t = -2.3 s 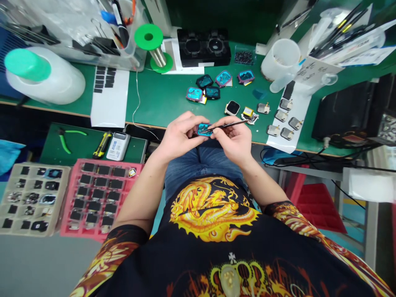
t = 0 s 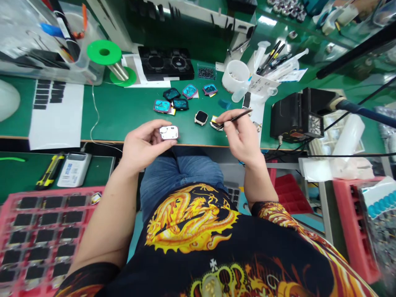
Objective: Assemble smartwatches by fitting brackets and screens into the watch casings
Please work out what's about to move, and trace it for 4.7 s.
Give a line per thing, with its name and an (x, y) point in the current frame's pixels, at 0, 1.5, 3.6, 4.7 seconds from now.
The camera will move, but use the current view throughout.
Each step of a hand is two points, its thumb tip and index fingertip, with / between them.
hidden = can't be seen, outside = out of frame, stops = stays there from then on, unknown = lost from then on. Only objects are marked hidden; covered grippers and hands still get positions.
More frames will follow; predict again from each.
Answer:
purple smartwatch casing: (169, 132) (156, 129) stops
metal tweezers: (234, 118) (190, 132) stops
silver-backed watch screen: hidden (228, 117) hidden (223, 142)
left hand: (177, 142)/(172, 125) (163, 135)/(157, 122) (152, 131)/(143, 122) (150, 130)/(142, 119)
right hand: (225, 121)/(220, 120) (229, 118)/(230, 114) (230, 125)/(230, 123) (225, 146)/(220, 138)

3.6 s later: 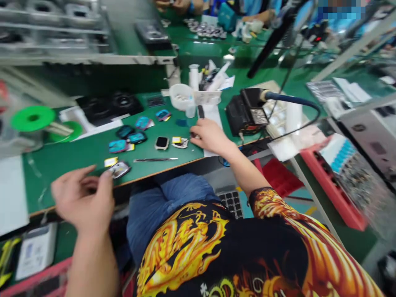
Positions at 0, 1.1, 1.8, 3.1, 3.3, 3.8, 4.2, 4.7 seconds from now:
silver-backed watch screen: hidden (188, 157) (159, 192) (147, 196) (147, 196) (145, 197) (143, 197) (155, 169)
left hand: (106, 176)/(94, 171) (106, 175)/(92, 168) (147, 194)/(161, 180) (137, 195)/(151, 186) (138, 195)/(150, 187) (135, 196)/(151, 183) (133, 195)/(149, 182) (123, 192)/(129, 187)
right hand: (190, 138)/(191, 137) (192, 159)/(185, 154) (166, 194)/(149, 190) (154, 202)/(152, 194) (155, 202)/(152, 193) (150, 208)/(145, 191) (147, 205)/(142, 191) (161, 175)/(157, 165)

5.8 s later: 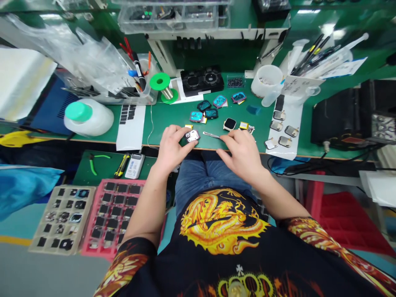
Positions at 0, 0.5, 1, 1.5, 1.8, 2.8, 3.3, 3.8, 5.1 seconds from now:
purple smartwatch casing: (192, 136) (177, 134) (184, 142) (186, 146) (191, 150) (196, 154) (199, 155) (198, 154) (193, 146)
metal tweezers: (217, 137) (210, 149) (220, 147) (234, 136) (239, 143) (234, 156) (223, 162) (230, 162) (216, 150)
left hand: (195, 142)/(193, 132) (184, 139)/(178, 130) (190, 149)/(185, 138) (197, 154)/(186, 138) (201, 157)/(192, 141) (205, 162)/(198, 145) (205, 162)/(202, 147) (205, 162)/(200, 145) (185, 147)/(199, 145)
right hand: (219, 149)/(221, 140) (213, 149)/(211, 146) (221, 148)/(216, 145) (228, 137)/(225, 137) (223, 142)/(222, 140) (212, 154)/(212, 154) (207, 157)/(206, 156) (212, 159)/(211, 157) (200, 160)/(195, 159)

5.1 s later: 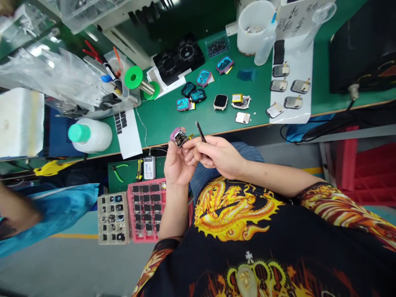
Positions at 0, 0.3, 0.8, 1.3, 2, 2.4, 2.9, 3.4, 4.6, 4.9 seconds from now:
purple smartwatch casing: (179, 137) (182, 136) (185, 137) (188, 150) (191, 156) (192, 155) (196, 149) stops
metal tweezers: (202, 134) (203, 134) (205, 137) (204, 139) (202, 142) (206, 140) (207, 135) (210, 138) (212, 134) (214, 135)
left hand: (172, 140)/(190, 134) (176, 140)/(194, 134) (181, 144)/(193, 133) (199, 161)/(189, 139) (198, 165)/(193, 144) (198, 160)/(195, 144) (200, 155)/(198, 139) (199, 156)/(198, 141) (201, 153)/(198, 137) (199, 152)/(197, 138)
right hand: (191, 150)/(187, 150) (191, 147)/(184, 145) (193, 146)/(189, 148) (195, 153)/(200, 153) (198, 160)/(201, 159) (197, 157)/(202, 157) (201, 149)/(205, 153) (200, 152)/(208, 154) (198, 147)/(206, 152) (197, 147)/(206, 152)

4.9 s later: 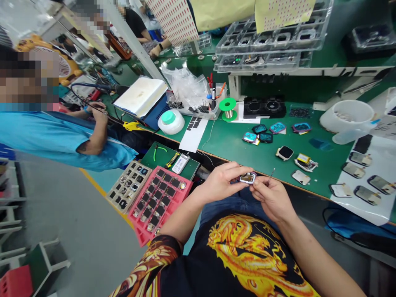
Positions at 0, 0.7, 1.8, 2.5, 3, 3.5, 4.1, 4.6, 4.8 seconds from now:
purple smartwatch casing: (247, 178) (246, 175) (247, 174) (245, 173) (237, 171) (254, 197) (259, 196) stops
metal tweezers: (270, 178) (266, 177) (267, 176) (266, 176) (271, 169) (257, 162) stops
left hand: (249, 184)/(253, 171) (246, 183)/(250, 170) (246, 183)/(251, 168) (246, 182)/(250, 166) (241, 182)/(241, 164) (255, 207)/(261, 192) (259, 208)/(267, 192) stops
right hand: (252, 179)/(252, 187) (251, 176)/(250, 183) (252, 177)/(251, 183) (253, 176)/(249, 182) (260, 168)/(257, 164) (256, 162)/(255, 157) stops

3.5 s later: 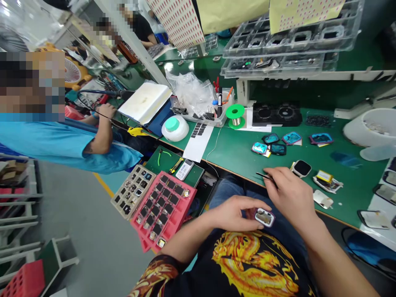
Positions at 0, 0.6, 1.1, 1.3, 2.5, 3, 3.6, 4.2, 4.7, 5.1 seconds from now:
purple smartwatch casing: (264, 218) (271, 218) (271, 216) (272, 217) (267, 221) (263, 227) (269, 224) (270, 224) (276, 227) (280, 241)
metal tweezers: (267, 177) (265, 177) (266, 177) (265, 176) (261, 176) (252, 168) (261, 172) stops
silver-backed watch screen: (322, 199) (322, 199) (322, 199) (322, 199) (322, 199) (322, 199) (322, 199) (309, 199) (302, 211) (296, 237)
left hand: (266, 232)/(272, 212) (271, 233)/(279, 214) (271, 231)/(280, 211) (270, 231)/(280, 211) (265, 232)/(275, 216) (260, 235)/(268, 220) (266, 235)/(274, 216) (268, 232)/(275, 216) (270, 229)/(286, 225) (272, 244)/(294, 243)
right hand: (267, 177)/(265, 171) (265, 177)/(265, 171) (265, 176)/(265, 171) (265, 176)/(265, 171) (262, 176)/(261, 171) (259, 171)/(253, 169) (313, 208)/(333, 198) (305, 204)/(313, 197) (301, 214)/(305, 208) (298, 249)/(296, 233)

